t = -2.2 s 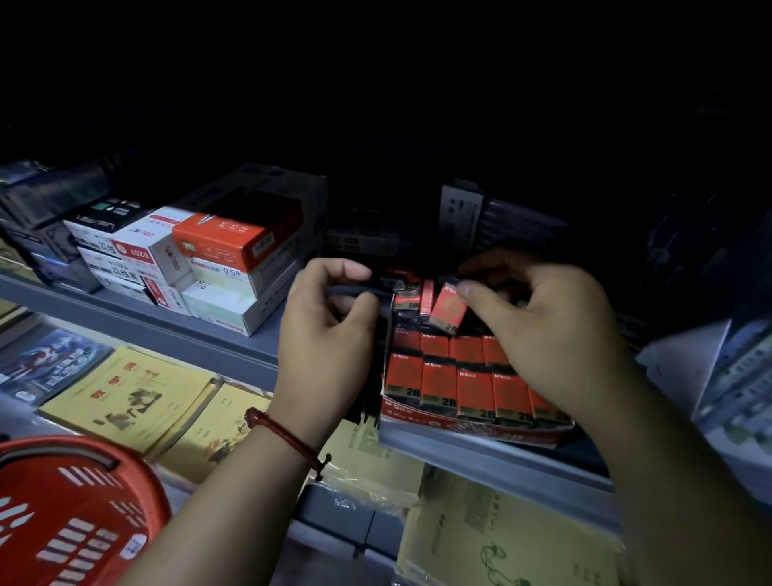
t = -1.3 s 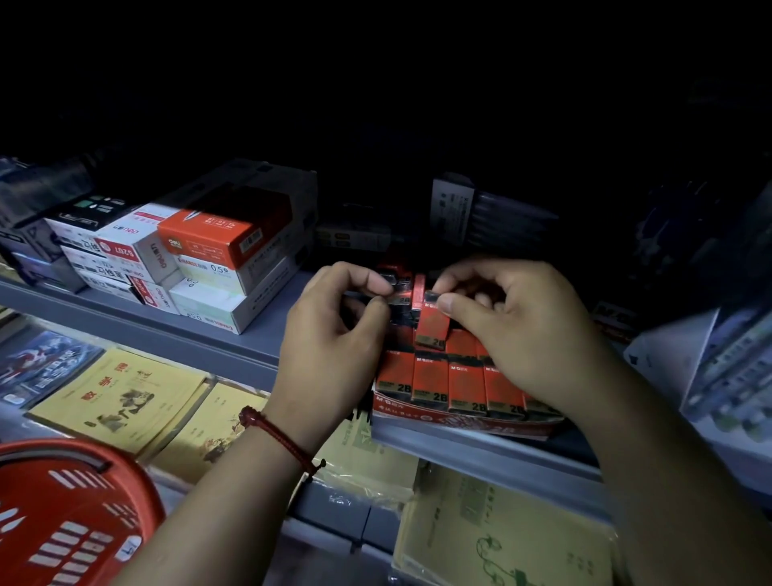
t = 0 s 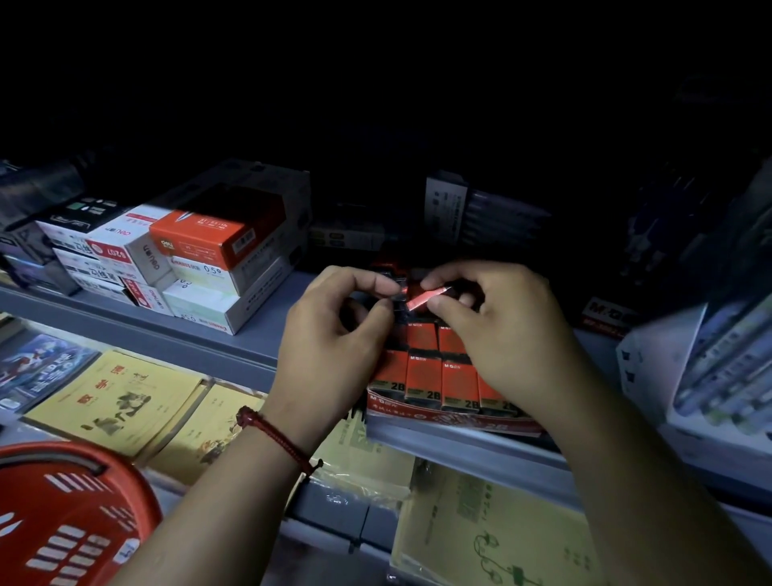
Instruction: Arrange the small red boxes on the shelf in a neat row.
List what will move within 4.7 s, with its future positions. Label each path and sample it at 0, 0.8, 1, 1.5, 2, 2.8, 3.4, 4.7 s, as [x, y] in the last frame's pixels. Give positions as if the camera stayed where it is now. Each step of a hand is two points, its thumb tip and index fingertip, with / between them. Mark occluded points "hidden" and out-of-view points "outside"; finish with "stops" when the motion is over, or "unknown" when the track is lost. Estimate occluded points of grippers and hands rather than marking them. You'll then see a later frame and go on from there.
small red 2B eraser box: [427, 297] [422, 294] [406, 312] [394, 318] [393, 330] [397, 337] stops
left hand: [383, 299]/[395, 292] [403, 293]/[402, 300] [364, 268]/[381, 306] [353, 294]/[384, 290] [362, 299]/[389, 305] [364, 289]/[346, 284] [332, 321]/[347, 300] [395, 296]/[413, 287]
right hand: [431, 292]/[419, 286] [445, 281]/[438, 272] [430, 298]/[424, 286] [405, 289]/[389, 292] [406, 312]/[384, 310] [408, 311]/[400, 326] [425, 297]/[397, 302] [481, 269]/[474, 276]

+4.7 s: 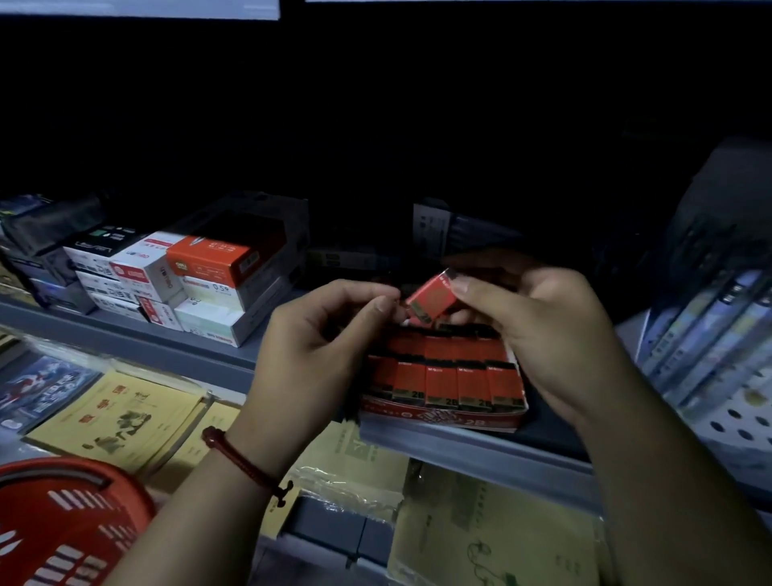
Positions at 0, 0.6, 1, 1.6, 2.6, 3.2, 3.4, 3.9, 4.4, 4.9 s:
cardboard display tray of red erasers: [444, 369] [442, 365] [440, 362] [440, 368] [440, 365] [440, 366] [442, 376] [428, 380] stops
small red 2B eraser box: [378, 291] [378, 291] [378, 291] [410, 297] [385, 311] [385, 311] [385, 311] [385, 311] [361, 290] [328, 285]
left hand: [381, 307]/[397, 299] [380, 328]/[368, 315] [378, 312]/[363, 291] [420, 326]/[398, 279] [376, 318]/[380, 303] [368, 330]/[370, 378] [377, 350]/[374, 391] [396, 335]/[382, 283] [339, 286]/[347, 300] [306, 281]/[316, 294]
right hand: [457, 283]/[452, 289] [499, 310]/[478, 314] [498, 324]/[481, 326] [435, 283]/[427, 288] [464, 320]/[461, 325] [485, 321]/[502, 368] [489, 329]/[509, 376] [441, 306]/[427, 293] [406, 315]/[388, 310] [420, 302]/[403, 297]

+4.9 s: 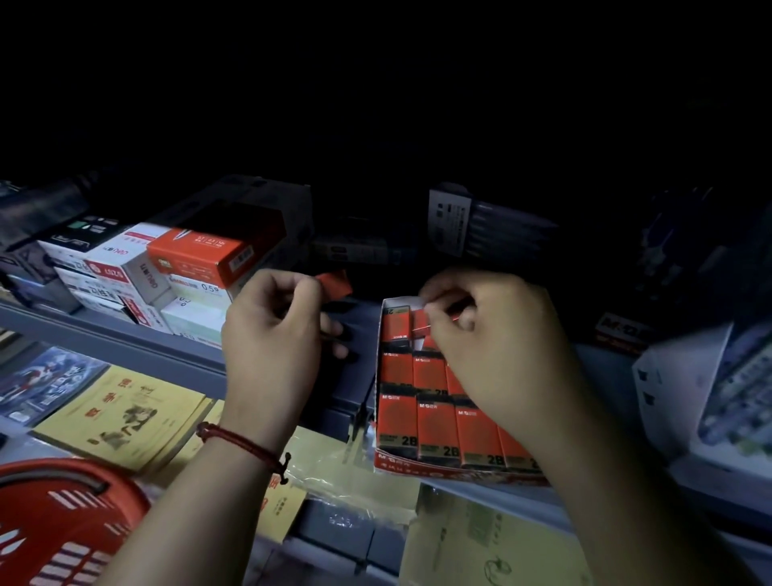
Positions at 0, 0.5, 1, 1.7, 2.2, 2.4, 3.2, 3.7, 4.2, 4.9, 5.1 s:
small red 2B eraser box: [333, 285] [339, 296] [337, 294] [339, 295] [428, 346] [437, 369] stops
small red 2B eraser box: hidden hidden [449, 321] [435, 349] [491, 381] stops
small red 2B eraser box: [396, 326] [396, 326] [396, 326] [396, 326] [396, 326] [396, 326] [396, 326] hidden hidden [411, 329] [418, 308]
left hand: [308, 280]/[320, 295] [309, 285]/[317, 305] [305, 281]/[314, 303] [308, 281]/[317, 304] [415, 336]/[406, 331] [420, 360]/[423, 352] [352, 306]/[368, 298] [406, 314]/[396, 334] [412, 321]/[393, 338] [404, 329]/[402, 324] [416, 318]/[407, 311]
right hand: [439, 305]/[419, 299] [418, 325]/[419, 320] [414, 329]/[419, 306] [444, 308]/[412, 306] [462, 301]/[438, 308] [471, 289]/[453, 303] [425, 311]/[406, 300] [415, 302]/[404, 304] [419, 309]/[405, 300] [418, 319]/[418, 309] [431, 292]/[438, 310]

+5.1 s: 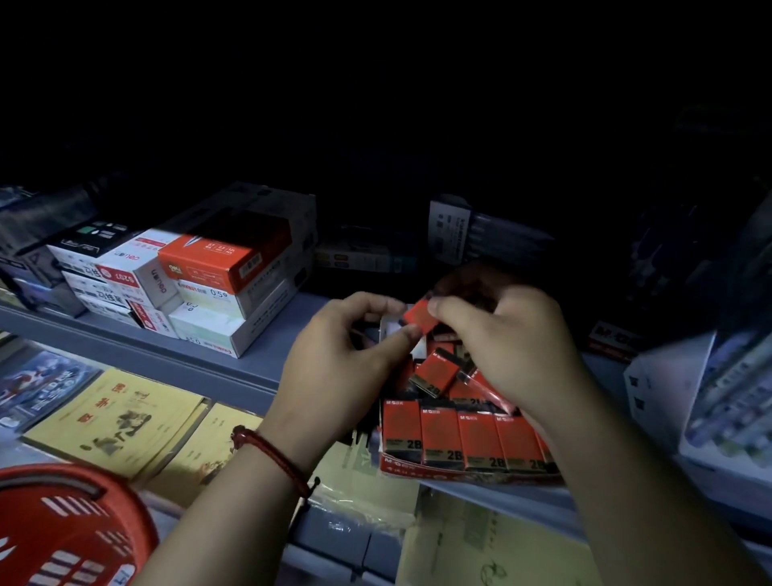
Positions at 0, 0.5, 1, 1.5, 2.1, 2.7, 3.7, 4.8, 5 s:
small red 2B eraser box: [422, 315] [408, 321] [399, 337] [397, 342] [398, 338] stops
small red 2B eraser box: hidden hidden hidden hidden [451, 330] [447, 328] [458, 301] [437, 306] [421, 336]
left hand: [419, 325]/[410, 318] [403, 299]/[402, 294] [369, 296]/[382, 297] [369, 294]/[383, 293] [411, 319]/[416, 313] [441, 335]/[434, 325] [450, 333]/[450, 325] [423, 301]/[425, 307] [415, 314]/[406, 333]
right hand: [433, 300]/[440, 317] [408, 315]/[423, 313] [409, 325]/[403, 321] [420, 320]/[392, 316] [469, 306]/[459, 305] [464, 319]/[470, 320] [478, 306]/[479, 299] [469, 292]/[468, 288] [506, 294]/[532, 342]

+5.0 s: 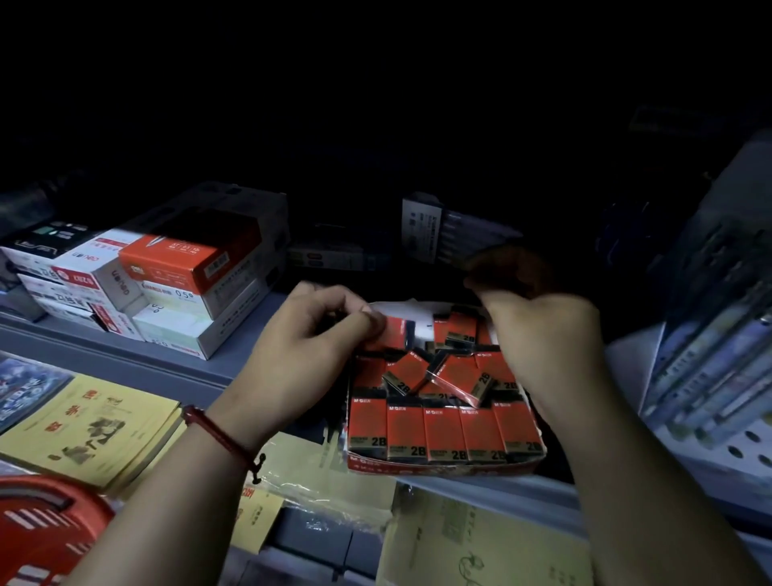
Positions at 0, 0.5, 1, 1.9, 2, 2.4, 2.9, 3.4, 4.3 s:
small red 2B eraser box: [391, 333] [385, 356] hidden hidden hidden hidden hidden hidden hidden
small red 2B eraser box: hidden hidden hidden [451, 334] [451, 332] [452, 325] [429, 307] [430, 317] [432, 335]
left hand: [384, 312]/[376, 330] [373, 351]/[395, 324] [393, 304]/[401, 335] [421, 321]/[442, 313] [434, 315]/[448, 304] [467, 325]/[456, 300] [425, 303]/[427, 298] [411, 341]/[417, 344] [417, 322]/[429, 316]
right hand: [473, 290]/[498, 336] [463, 302]/[451, 300] [417, 334]/[443, 334] [476, 309]/[498, 335] [462, 310]/[480, 329] [453, 328]/[475, 338] [471, 313]/[505, 348] [470, 290]/[484, 329] [444, 316]/[450, 332]

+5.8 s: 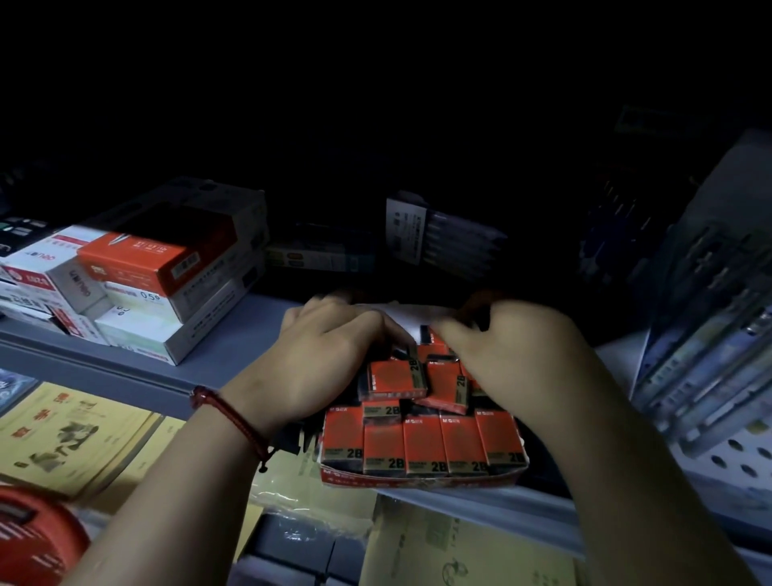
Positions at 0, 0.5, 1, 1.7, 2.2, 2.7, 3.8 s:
small red 2B eraser box: hidden hidden [461, 310] [464, 327] [481, 295] hidden [406, 335]
small red 2B eraser box: [434, 342] [434, 342] [434, 338] [440, 339] [428, 331] [406, 297] hidden
left hand: [388, 310]/[433, 336] [389, 316]/[424, 338] [406, 324]/[425, 333] [430, 343]/[426, 342] [414, 318]/[411, 314] [383, 296]/[385, 292] [324, 273]/[351, 285]

